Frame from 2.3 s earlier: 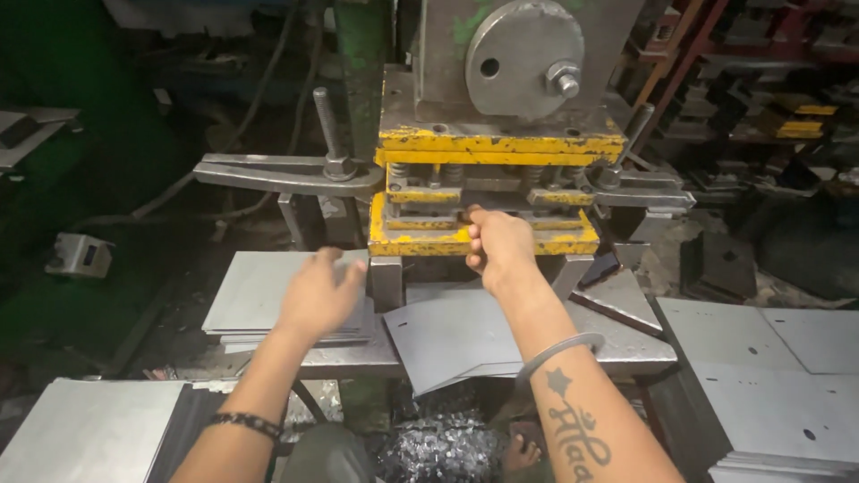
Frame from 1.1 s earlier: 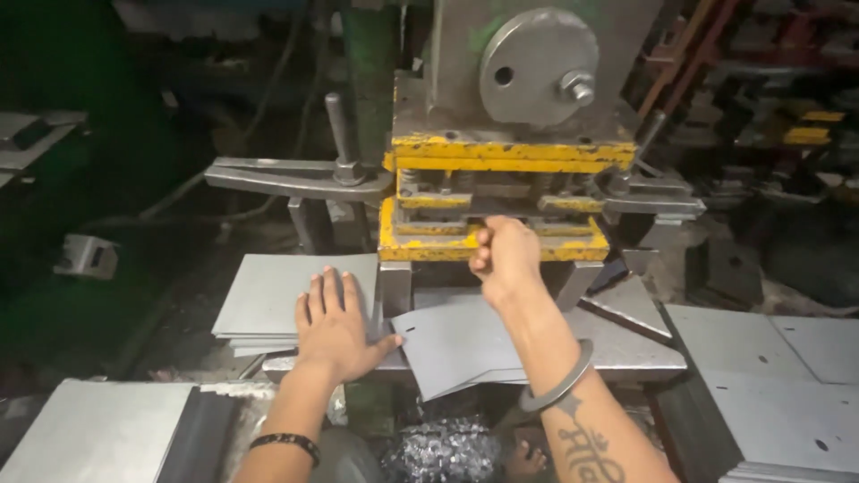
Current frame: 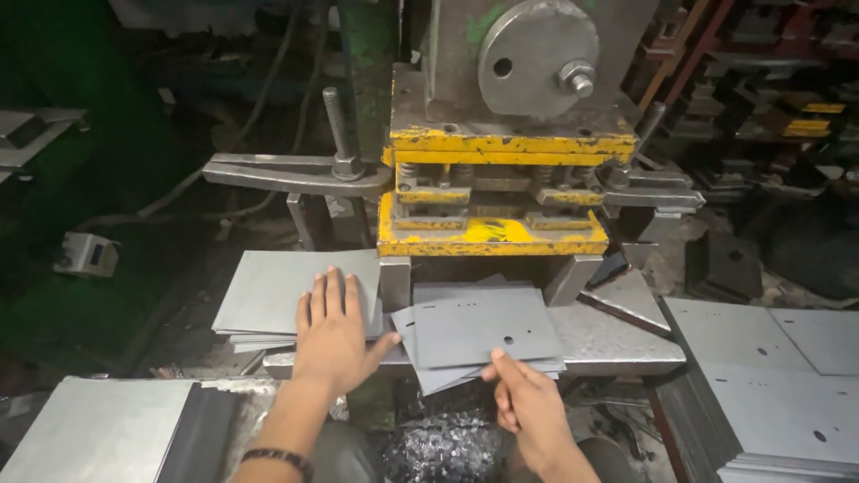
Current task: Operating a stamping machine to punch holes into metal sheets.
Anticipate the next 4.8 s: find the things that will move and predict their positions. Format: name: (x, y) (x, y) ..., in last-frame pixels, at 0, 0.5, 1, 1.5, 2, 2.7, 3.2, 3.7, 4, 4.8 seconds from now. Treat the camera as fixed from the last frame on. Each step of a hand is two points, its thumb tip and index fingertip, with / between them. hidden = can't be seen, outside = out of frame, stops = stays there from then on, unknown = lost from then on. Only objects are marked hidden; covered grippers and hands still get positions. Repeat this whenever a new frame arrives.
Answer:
grey metal sheet: (293, 290) (376, 330) (489, 246) (489, 214) (491, 216) (489, 211) (492, 295) (480, 326) stops
grey metal sheet: hidden hidden (288, 289) (288, 289) (288, 289) (288, 289) (288, 289) (291, 299) (348, 297) (497, 216)
left hand: (393, 337)/(343, 275) (386, 234)/(364, 259) (412, 249)/(426, 252) (356, 274)/(327, 261) (392, 328)/(337, 271) (392, 337)/(335, 272) (394, 338)/(336, 271) (366, 352)/(337, 297) (362, 245)/(354, 247) (360, 251)/(362, 245)
right hand: (503, 356)/(497, 382) (475, 399)/(466, 422) (494, 279)/(478, 286) (477, 215)/(471, 219) (491, 211)/(480, 225) (491, 211)/(493, 213) (504, 342)/(498, 360) (514, 379)/(505, 407) (476, 408)/(467, 430) (475, 214)/(470, 220)

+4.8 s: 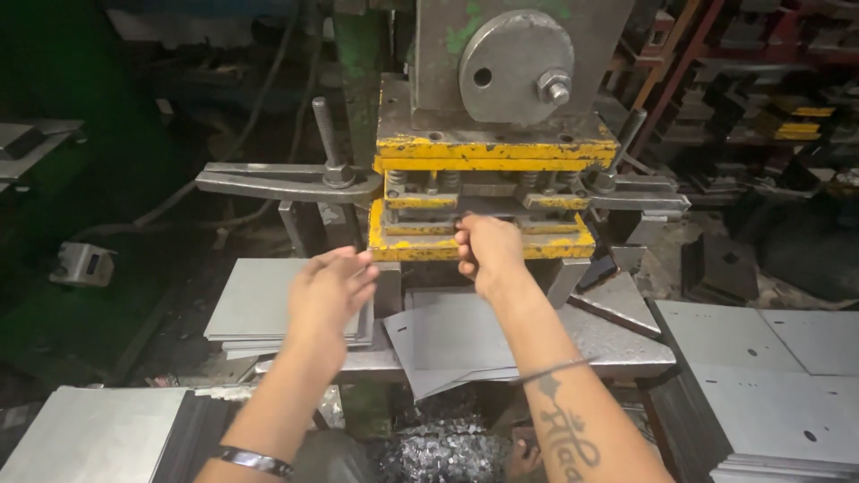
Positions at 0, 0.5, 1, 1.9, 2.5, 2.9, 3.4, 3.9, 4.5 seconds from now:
grey metal sheet: (483, 220) (476, 218) (480, 214) (470, 220) (460, 325) (450, 332) stops
grey metal sheet: (278, 298) (278, 298) (278, 298) (278, 298) (282, 302) (326, 336) (475, 248) (472, 220) (475, 220)
left hand: (350, 258)/(352, 251) (376, 326)/(323, 279) (383, 345)/(326, 279) (385, 346)/(327, 282) (372, 352)/(330, 294) (350, 272)/(332, 283) (400, 256)/(409, 253) (328, 268)/(335, 266) (378, 341)/(324, 283)
right hand: (464, 218)/(459, 224) (471, 216)/(465, 228) (474, 214)/(467, 228) (482, 239)/(483, 245) (490, 370)/(486, 391) (468, 403)/(462, 421) (486, 282)/(471, 289) (467, 216)/(459, 223) (483, 215)/(470, 228)

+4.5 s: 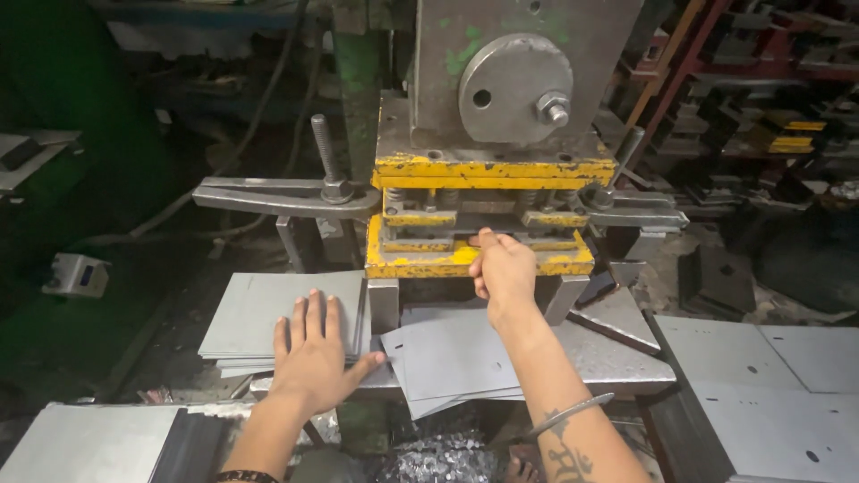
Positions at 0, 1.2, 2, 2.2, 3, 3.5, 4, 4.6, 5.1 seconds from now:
grey metal sheet: (479, 237) (485, 244) (456, 356) (456, 356) (456, 356) (456, 356) (456, 356) (456, 356) hidden
grey metal sheet: (279, 313) (279, 313) (343, 322) (475, 328) (475, 236) (474, 237) (475, 237) (477, 284) (453, 353)
left hand: (380, 356)/(326, 296) (381, 369)/(329, 297) (355, 284)/(345, 284) (390, 279)/(397, 278) (336, 281)/(337, 280) (382, 356)/(319, 294) (388, 365)/(318, 294) (384, 359)/(319, 294) (343, 354)/(320, 319)
right hand: (486, 230)/(472, 242) (492, 254)/(504, 267) (467, 414)/(461, 439) (452, 399)/(451, 363) (465, 233)/(459, 234) (480, 232)/(471, 244) (481, 233)/(475, 234) (501, 333)/(501, 350) (488, 383)/(483, 410)

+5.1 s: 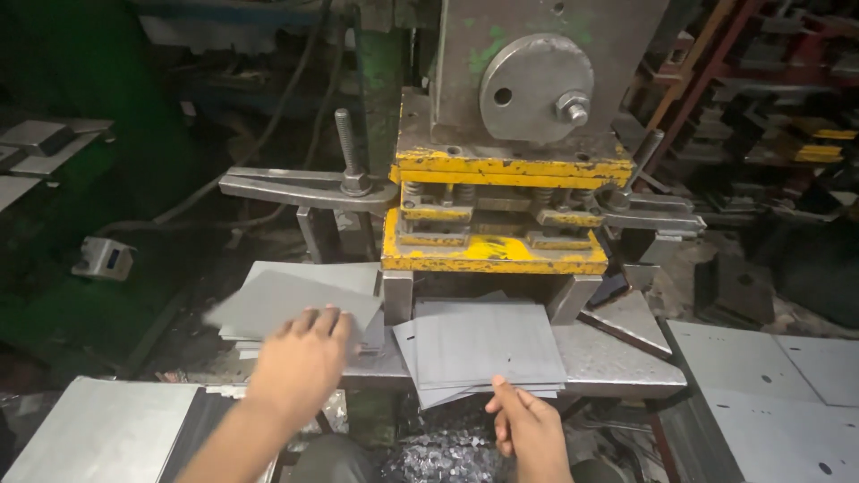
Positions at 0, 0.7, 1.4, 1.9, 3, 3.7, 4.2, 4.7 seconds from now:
grey metal sheet: (293, 305) (498, 267) (495, 234) (498, 236) (499, 348) (486, 348) stops
grey metal sheet: hidden (298, 302) (298, 302) (298, 302) (298, 302) (288, 289) (278, 338) (497, 281)
left hand: (359, 347)/(338, 312) (423, 275)/(422, 269) (374, 309)/(344, 288) (394, 355)/(344, 289) (395, 355)/(346, 293) (359, 302)/(341, 276) (327, 356)/(344, 319) (412, 290)/(425, 288)
right hand: (501, 383)/(495, 410) (500, 304)/(484, 303) (493, 230)/(485, 239) (493, 232)/(487, 243) (504, 400)/(493, 403) (489, 428)/(480, 451) (484, 434)/(475, 457) (491, 354)/(480, 330)

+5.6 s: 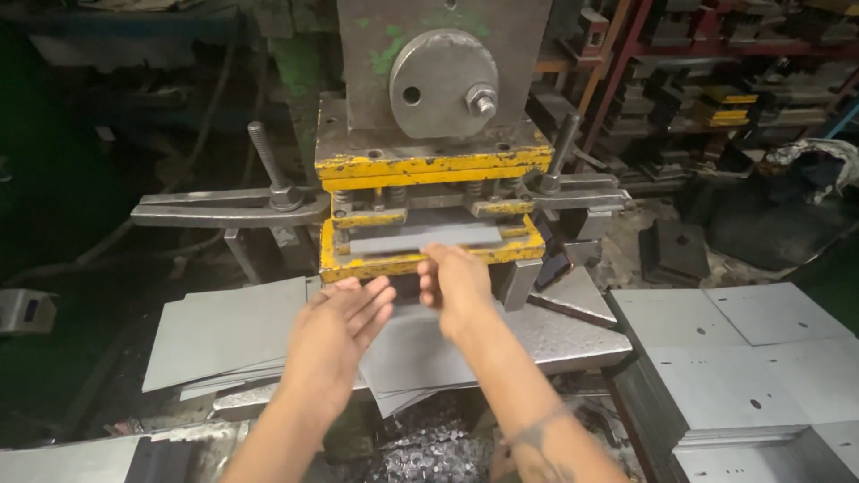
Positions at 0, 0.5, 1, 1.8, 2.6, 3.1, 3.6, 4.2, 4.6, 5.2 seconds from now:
grey metal sheet: (425, 239) (428, 231) (434, 228) (432, 216) (440, 224) (432, 221) (430, 210) (430, 209) (418, 206) (424, 290)
left hand: (351, 288)/(356, 279) (320, 335)/(282, 305) (341, 374)/(287, 308) (336, 390)/(286, 308) (338, 388)/(288, 310) (337, 388)/(288, 309) (336, 385)/(288, 306) (338, 383)/(290, 306) (341, 381)/(290, 306) (269, 348)/(283, 316)
right hand: (430, 248)/(426, 252) (432, 229)/(426, 238) (436, 226)/(425, 238) (435, 225)/(422, 238) (438, 231)/(426, 244) (437, 230)/(426, 242) (435, 228)/(425, 241) (437, 224)/(435, 227) (437, 258)/(440, 266) (455, 377)/(452, 406)

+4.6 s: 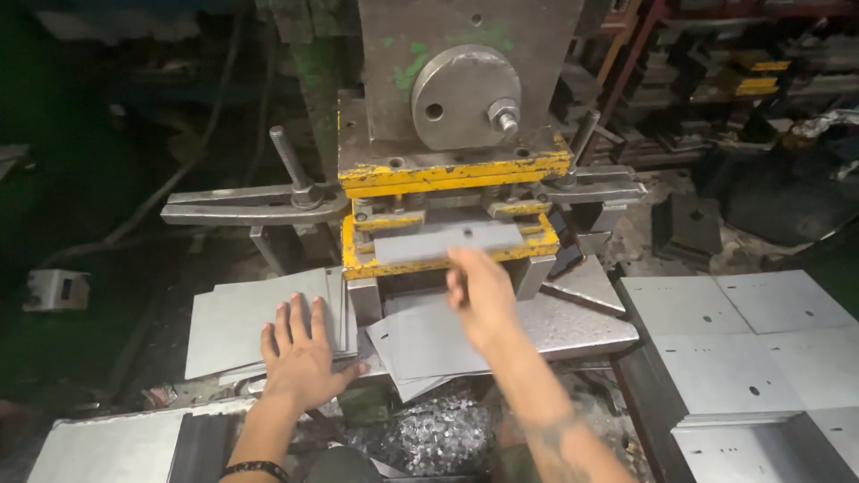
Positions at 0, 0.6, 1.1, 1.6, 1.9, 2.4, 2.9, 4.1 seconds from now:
grey metal sheet: (447, 241) (459, 340) (436, 355) stops
grey metal sheet: (258, 323) (243, 324) (271, 361) (429, 302) (459, 273) (442, 229) (445, 229) (449, 228)
left hand: (363, 371)/(312, 300) (296, 345)/(307, 313) (336, 399)/(329, 357) (326, 292)/(336, 288) (391, 314)/(395, 308) (351, 299)/(352, 298) (361, 338)/(305, 295) (365, 358)/(307, 299)
right hand: (455, 254)/(458, 262) (472, 367)/(469, 394) (463, 397)/(460, 424) (435, 390)/(423, 393) (461, 325)/(447, 322) (434, 236)/(432, 241) (442, 225)/(439, 239) (448, 223)/(445, 227)

